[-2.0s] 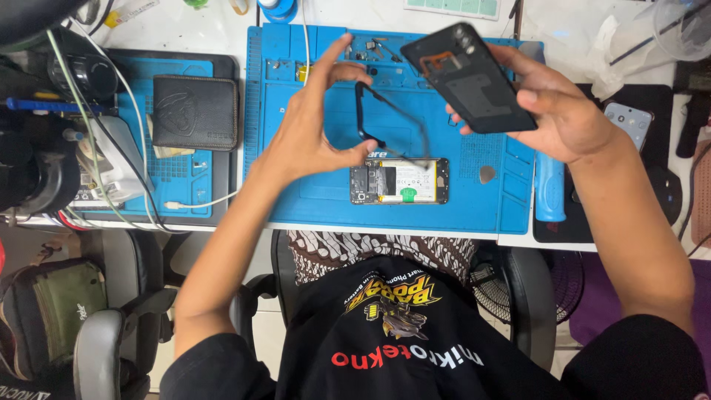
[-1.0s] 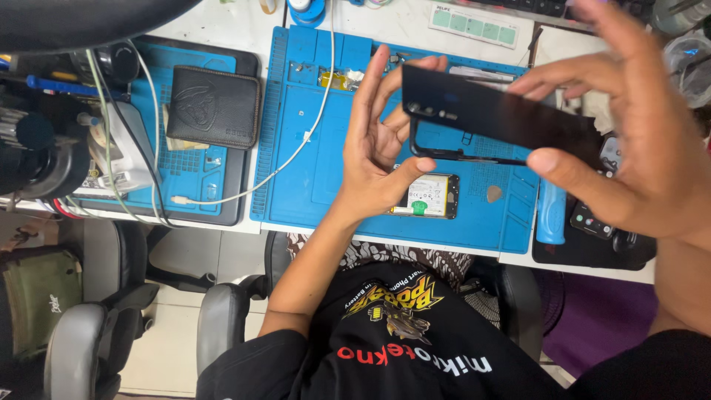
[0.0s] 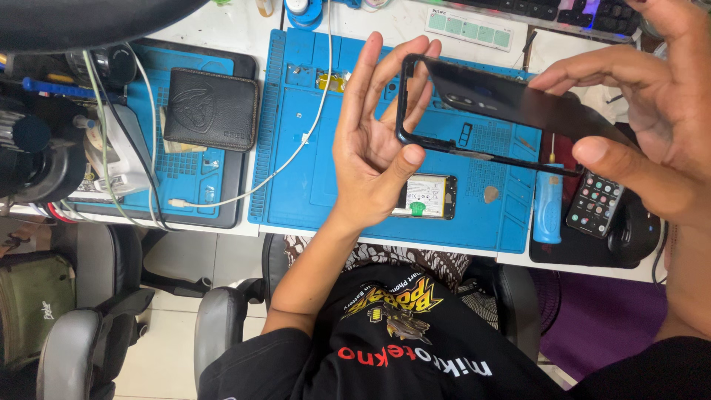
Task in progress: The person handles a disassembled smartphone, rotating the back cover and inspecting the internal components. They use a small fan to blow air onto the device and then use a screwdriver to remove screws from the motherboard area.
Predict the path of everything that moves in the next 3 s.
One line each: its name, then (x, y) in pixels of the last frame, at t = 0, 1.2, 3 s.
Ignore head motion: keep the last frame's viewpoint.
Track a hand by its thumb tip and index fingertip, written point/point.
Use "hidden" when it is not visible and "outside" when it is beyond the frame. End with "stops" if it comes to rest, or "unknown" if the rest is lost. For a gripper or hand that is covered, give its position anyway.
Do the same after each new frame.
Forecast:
black phone back cover: (511, 104) (421, 219) (434, 241)
black plastic phone frame: (480, 120) (452, 154) (452, 154)
left hand: (420, 148)/(374, 44) (340, 192)/(337, 180) (168, 205)/(158, 199)
right hand: (570, 142)/outside (459, 242)/(383, 214) (459, 260)/(420, 235)

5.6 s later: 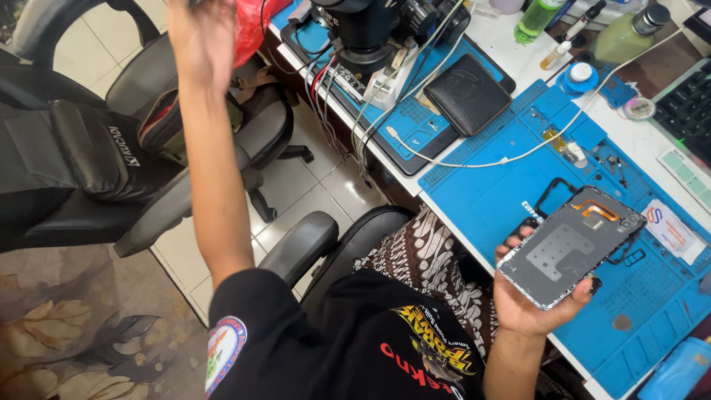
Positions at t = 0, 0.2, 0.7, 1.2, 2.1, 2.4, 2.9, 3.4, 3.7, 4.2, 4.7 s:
black phone back cover: (570, 247) (572, 244) (652, 320) (696, 322) (658, 281) (673, 280) (705, 270) outside (702, 269) (694, 280) (709, 266)
small square fan with green sides: hidden (245, 121) (505, 231) (646, 250) (706, 257) outside outside (666, 321) outside outside outside
left hand: outside (215, 147)/(266, 98) (456, 222)/(537, 247) (622, 254)/(664, 251) (686, 296)/outside outside outside (638, 334)/(697, 309) outside outside outside
right hand: (591, 284)/(551, 234) (595, 282)/(550, 231) (662, 370)/(628, 294) (700, 368)/(668, 294) (678, 329)/(646, 279) (695, 321)/(657, 267) outside/(677, 254) outside/(694, 257) outside/(680, 256) outside/(682, 250) outside/(687, 248)

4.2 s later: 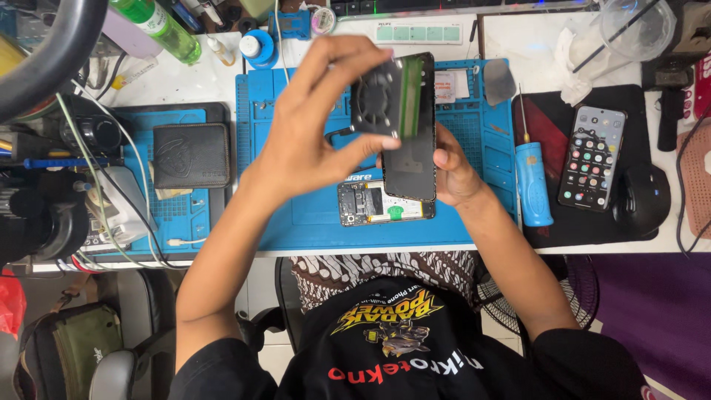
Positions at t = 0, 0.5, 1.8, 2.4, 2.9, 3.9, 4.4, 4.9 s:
black phone back cover: (413, 142) (404, 127) (416, 110) (411, 123) (417, 101) (408, 113) (430, 84) (419, 105)
small square fan with green sides: (388, 99) (386, 22) (391, 182) (381, 32) (426, 179) (323, 16) (387, 116) (346, 188)
left hand: (401, 143)/(379, 59) (400, 64)/outside (399, 214)/(391, 143) (392, 95)/outside (422, 219)/(429, 136) (336, 59)/outside (387, 157)/(388, 66) (344, 217)/(348, 156)
right hand: (439, 154)/(395, 119) (436, 155)/(391, 119) (449, 144)/(403, 114) (442, 152)/(399, 117) (453, 141)/(400, 110) (440, 147)/(385, 111) (451, 145)/(409, 114) (450, 139)/(391, 110)

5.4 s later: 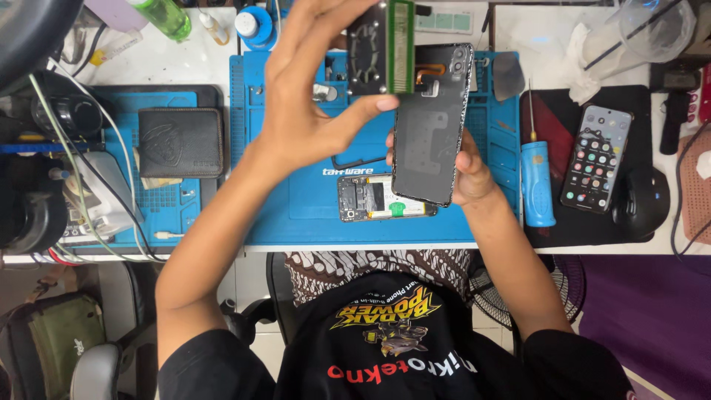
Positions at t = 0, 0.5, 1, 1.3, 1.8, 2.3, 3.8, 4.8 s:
black phone back cover: (431, 124) (426, 116) (417, 147) (410, 150) (431, 153) (466, 129) (457, 152) (515, 146)
small square fan with green sides: (381, 49) (430, 220) (371, 202) (369, 166) (403, 137) (445, 163) (339, 184) (341, 186)
left hand: (396, 103)/(366, 5) (426, 244)/(444, 186) (378, 216)/(376, 174) (370, 195)/(367, 143) (408, 174)/(404, 116) (445, 200)/(452, 137) (355, 201)/(337, 165) (437, 304)/(449, 286)
right hand: (462, 161)/(407, 121) (459, 162)/(415, 122) (442, 179)/(407, 127) (431, 179)/(403, 125) (447, 174)/(416, 130) (477, 164)/(436, 135) (484, 176)/(432, 153) (533, 182)/(487, 147)

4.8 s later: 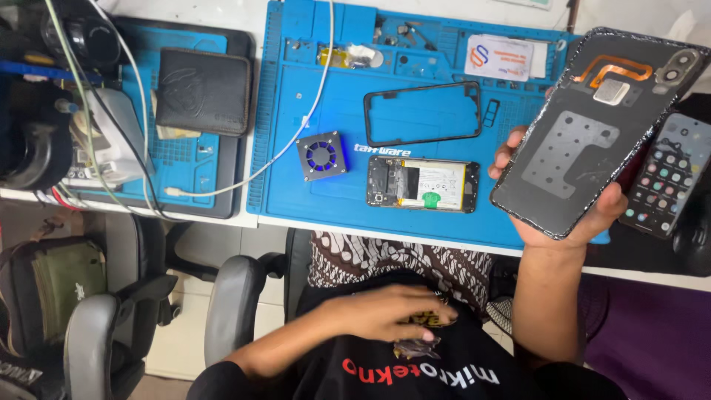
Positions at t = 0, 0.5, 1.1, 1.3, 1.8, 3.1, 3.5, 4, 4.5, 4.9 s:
black phone back cover: (594, 131) (621, 154) (598, 186) (602, 188) (620, 196) (649, 238) (666, 260) (654, 255) (679, 269) (681, 262)
left hand: (429, 340)/(448, 318) (456, 329)/(472, 323) (328, 198)/(312, 145) (333, 199)/(312, 143) (339, 189)/(328, 139) (454, 347)/(434, 327) (506, 382)/(511, 370) outside (588, 379)/(582, 374) (623, 325)/(604, 326)
right hand: (617, 193)/(545, 128) (651, 226)/(569, 161) (604, 257)/(547, 175) (609, 258)/(550, 180) (624, 273)/(564, 194) (650, 328)/(593, 231) (665, 347)/(616, 231) (655, 338)/(613, 222) (691, 350)/(631, 244) (700, 337)/(636, 227)

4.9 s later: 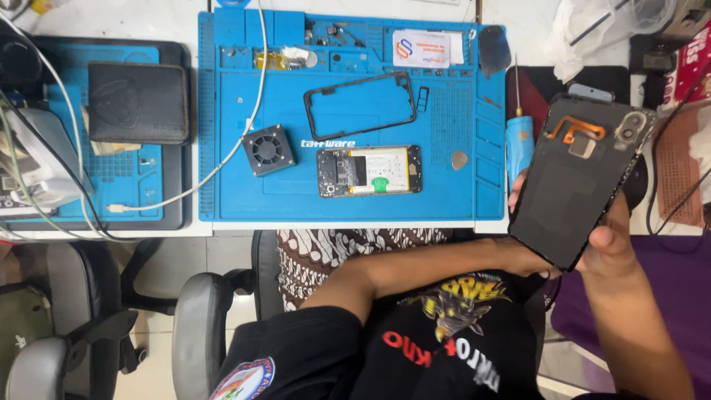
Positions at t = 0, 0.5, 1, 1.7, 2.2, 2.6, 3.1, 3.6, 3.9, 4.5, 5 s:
black phone back cover: (579, 180) (570, 190) (550, 166) (498, 138) (422, 132) (415, 123) (372, 151) (386, 93) (397, 80) (403, 78) (374, 105)
black plastic phone frame: (360, 106) (360, 106) (360, 106) (360, 106) (360, 106) (360, 106) (360, 106) (360, 106) (348, 107) (349, 105) (345, 110)
left hand: (566, 268)/(552, 272) (567, 248)/(571, 245) (554, 245)/(557, 240) (400, 269)/(399, 262) (379, 244)/(380, 247) (385, 254)/(378, 247) (333, 195)/(301, 143) (311, 133)/(304, 45) (309, 143)/(309, 42) (300, 118)/(310, 20) (288, 121)/(321, 45)
right hand: (598, 233)/(545, 162) (595, 246)/(540, 175) (569, 219)/(519, 145) (509, 187)/(496, 108) (437, 177)/(434, 87) (429, 171)/(451, 77) (394, 182)/(395, 100) (407, 136)/(423, 35) (409, 124)/(449, 11) (408, 143)/(508, 42) (380, 154)/(410, 99)

